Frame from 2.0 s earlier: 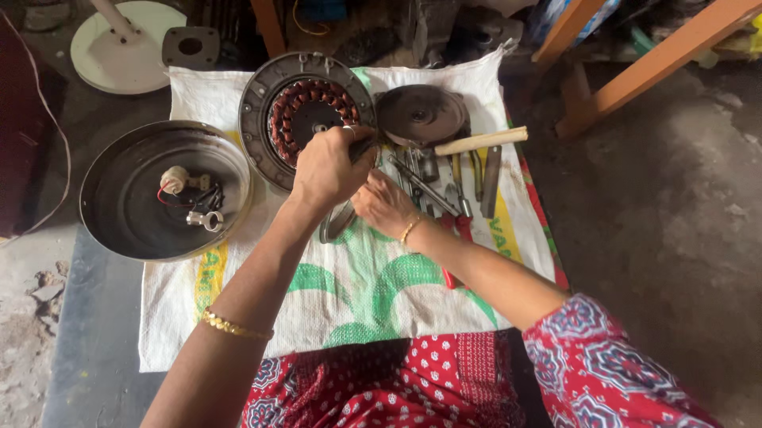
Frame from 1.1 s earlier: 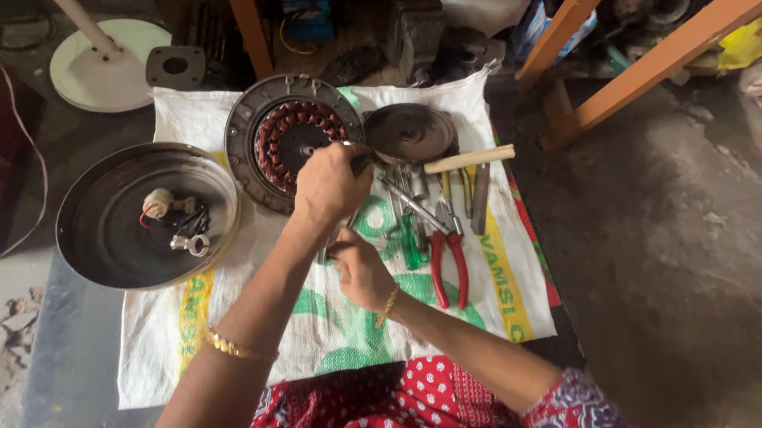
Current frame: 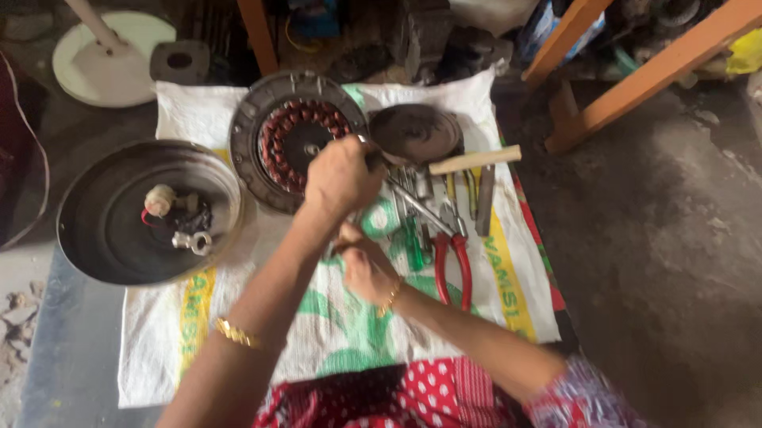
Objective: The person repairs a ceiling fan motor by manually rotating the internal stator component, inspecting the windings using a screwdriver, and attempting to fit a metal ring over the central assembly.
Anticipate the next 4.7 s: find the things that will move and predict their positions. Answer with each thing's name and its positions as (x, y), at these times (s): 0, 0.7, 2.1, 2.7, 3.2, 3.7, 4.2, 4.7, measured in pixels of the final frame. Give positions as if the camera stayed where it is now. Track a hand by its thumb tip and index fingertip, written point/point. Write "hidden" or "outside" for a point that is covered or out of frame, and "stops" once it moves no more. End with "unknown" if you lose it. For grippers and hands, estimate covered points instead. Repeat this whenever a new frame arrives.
metal ring: (348, 209) (347, 223) (346, 212) (344, 207) (343, 212) (344, 213) (348, 228) (381, 234)
small dark piece of sandpaper: hidden hidden (343, 239) (337, 243) (333, 246) (332, 249) (367, 265) (393, 210)
left hand: (379, 169)/(375, 157) (375, 174)/(368, 156) (364, 156)/(363, 147) (365, 158)/(359, 152) (358, 162)/(356, 154) (361, 164)/(352, 159) (352, 200)/(349, 174) (397, 239)/(389, 201)
right hand: (346, 251)/(337, 246) (362, 247)/(353, 235) (371, 228)/(354, 221) (349, 245)/(341, 241) (348, 243)/(344, 244) (345, 246)/(350, 253) (354, 254)/(352, 259) (397, 224)/(388, 213)

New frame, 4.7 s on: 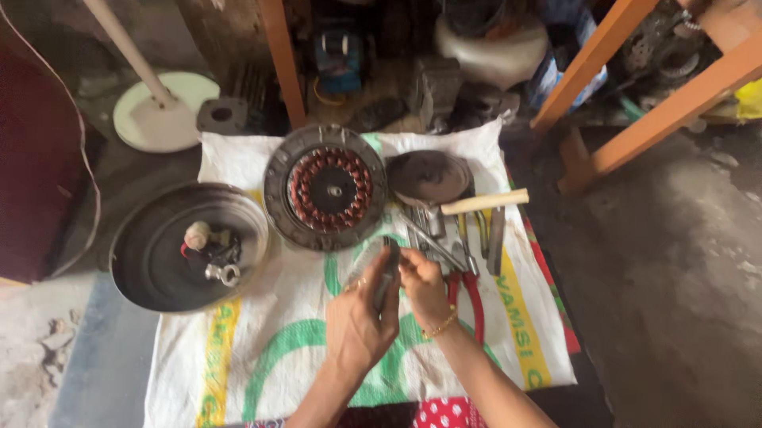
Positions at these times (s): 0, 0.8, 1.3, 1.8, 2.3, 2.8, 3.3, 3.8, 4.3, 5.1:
metal ring: (383, 276) (357, 270) (357, 277) (353, 276) (357, 273) (358, 271) (371, 292) (381, 327) (368, 321) (370, 333)
small dark piece of sandpaper: (396, 253) (399, 262) (390, 248) (397, 248) (406, 233) (389, 216) (371, 199) (353, 182) (375, 228) (361, 273)
left hand: (395, 281)/(388, 246) (375, 309)/(365, 272) (375, 310)/(362, 272) (378, 308)/(363, 271) (373, 293)/(361, 279) (360, 271)/(335, 272) (399, 301)/(385, 303) (384, 400)/(383, 375) (371, 302)/(361, 282) (369, 278)/(362, 277)
right hand: (400, 266)/(392, 256) (408, 274)/(359, 271) (400, 261)/(352, 258) (399, 259)/(356, 245) (406, 244)/(400, 231) (329, 196)/(316, 181) (318, 178)/(288, 179) (358, 177)/(340, 170) (378, 231)/(367, 224) (361, 291)/(371, 273)

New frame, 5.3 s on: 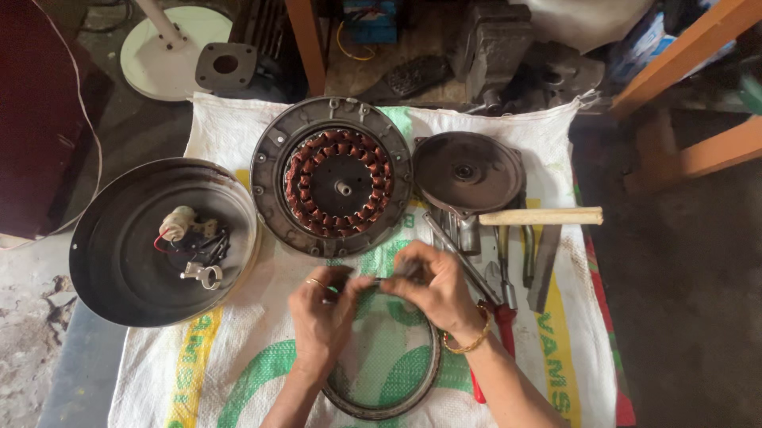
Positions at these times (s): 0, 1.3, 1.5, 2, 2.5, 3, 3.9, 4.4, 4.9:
fan stator with copper windings on round plate: (333, 177) (333, 177) (333, 177) (333, 177) (333, 177) (339, 181) (339, 176) (340, 196) (347, 219)
small dark piece of sandpaper: (402, 275) (405, 268) (405, 267) (404, 268) (404, 268) (405, 267) (418, 247) (421, 240) (441, 222)
left hand: (365, 278)/(352, 272) (351, 266)/(350, 247) (339, 255)/(349, 230) (348, 245)/(348, 234) (349, 243)/(311, 224) (354, 238)/(298, 198) (309, 100)/(312, 123) (308, 147)/(332, 146) (355, 241)/(337, 155)
right hand: (385, 284)/(399, 273) (393, 275)/(409, 264) (392, 275)/(410, 266) (392, 276)/(411, 267) (393, 275)/(411, 266) (395, 275)/(409, 264) (397, 254)/(418, 246) (405, 242)/(419, 239) (437, 220)/(434, 210)

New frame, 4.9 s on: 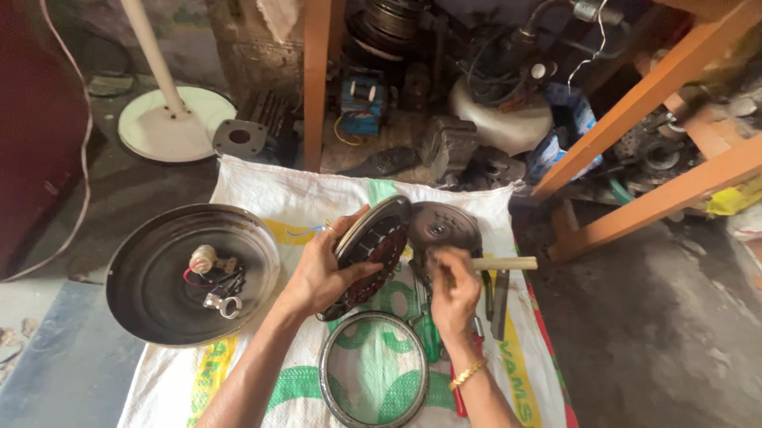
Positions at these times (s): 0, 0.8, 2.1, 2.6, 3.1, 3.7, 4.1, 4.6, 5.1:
small dark piece of sandpaper: (433, 264) hidden (433, 273) (419, 243) (445, 259) (425, 275) (412, 285) (396, 297) (396, 297)
left hand: (378, 270)/(367, 208) (378, 264)/(369, 215) (376, 287)/(373, 228) (366, 267)/(369, 238) (389, 214)/(378, 202) (384, 186)/(387, 187) (387, 179)/(390, 192) stops
right hand: (430, 263)/(428, 254) (406, 237)/(387, 235) (442, 283)/(440, 266) (432, 255)/(424, 243) (441, 262)/(438, 246) (405, 266)/(404, 257) (405, 239)/(404, 265) (443, 235)/(430, 258) (447, 239)/(438, 263)

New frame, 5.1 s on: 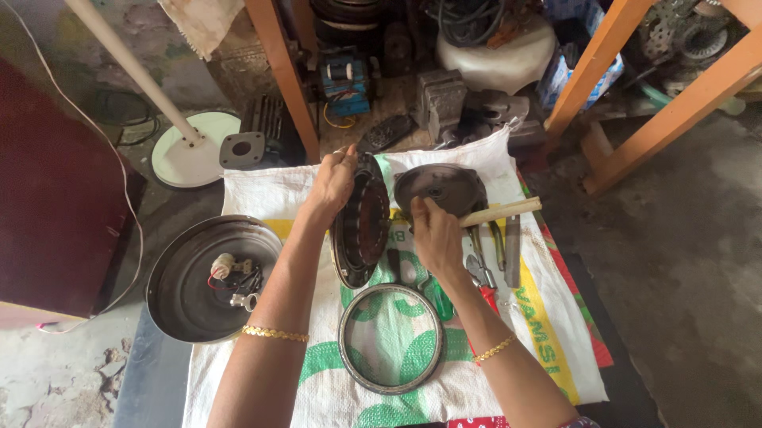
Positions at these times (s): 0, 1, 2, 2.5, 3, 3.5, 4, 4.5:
fan stator with copper windings on round plate: (360, 220) (359, 220) (366, 219) (363, 220) (356, 226) (337, 232) (332, 223) (342, 219)
left hand: (353, 153)/(361, 161) (356, 151)/(359, 153) (370, 146)/(370, 154) (362, 146)/(362, 147) (359, 167)/(341, 179) (335, 177)/(327, 164) (322, 168)/(307, 168) (334, 143)/(325, 162)
right hand: (415, 197)/(418, 222) (380, 226)/(385, 226) (437, 198)/(416, 245) (444, 200)/(419, 242) (389, 227)/(396, 225) (363, 234)/(359, 227) (355, 218)/(363, 228) (368, 210)/(370, 213)

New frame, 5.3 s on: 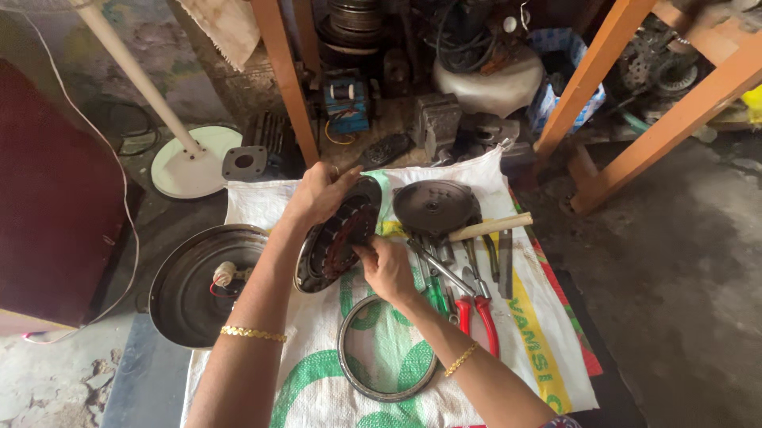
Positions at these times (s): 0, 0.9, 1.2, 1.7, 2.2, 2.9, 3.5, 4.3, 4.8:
small dark piece of sandpaper: hidden hidden hidden hidden hidden hidden (388, 273) (340, 221) hidden
left hand: (359, 171)/(339, 190) (362, 164)/(354, 178) (364, 164)/(346, 182) (360, 164)/(344, 179) (348, 161)/(338, 174) (358, 163)/(346, 176) (355, 160)/(339, 165) (364, 168)/(344, 164) (355, 197)/(331, 193)
right hand: (359, 247)/(364, 250) (310, 263)/(369, 188) (318, 255)/(366, 189) (316, 259)/(363, 191) (324, 256)/(360, 186) (317, 259)/(324, 248) (387, 283)/(399, 274) (347, 225)/(343, 215) (363, 215)/(354, 203)

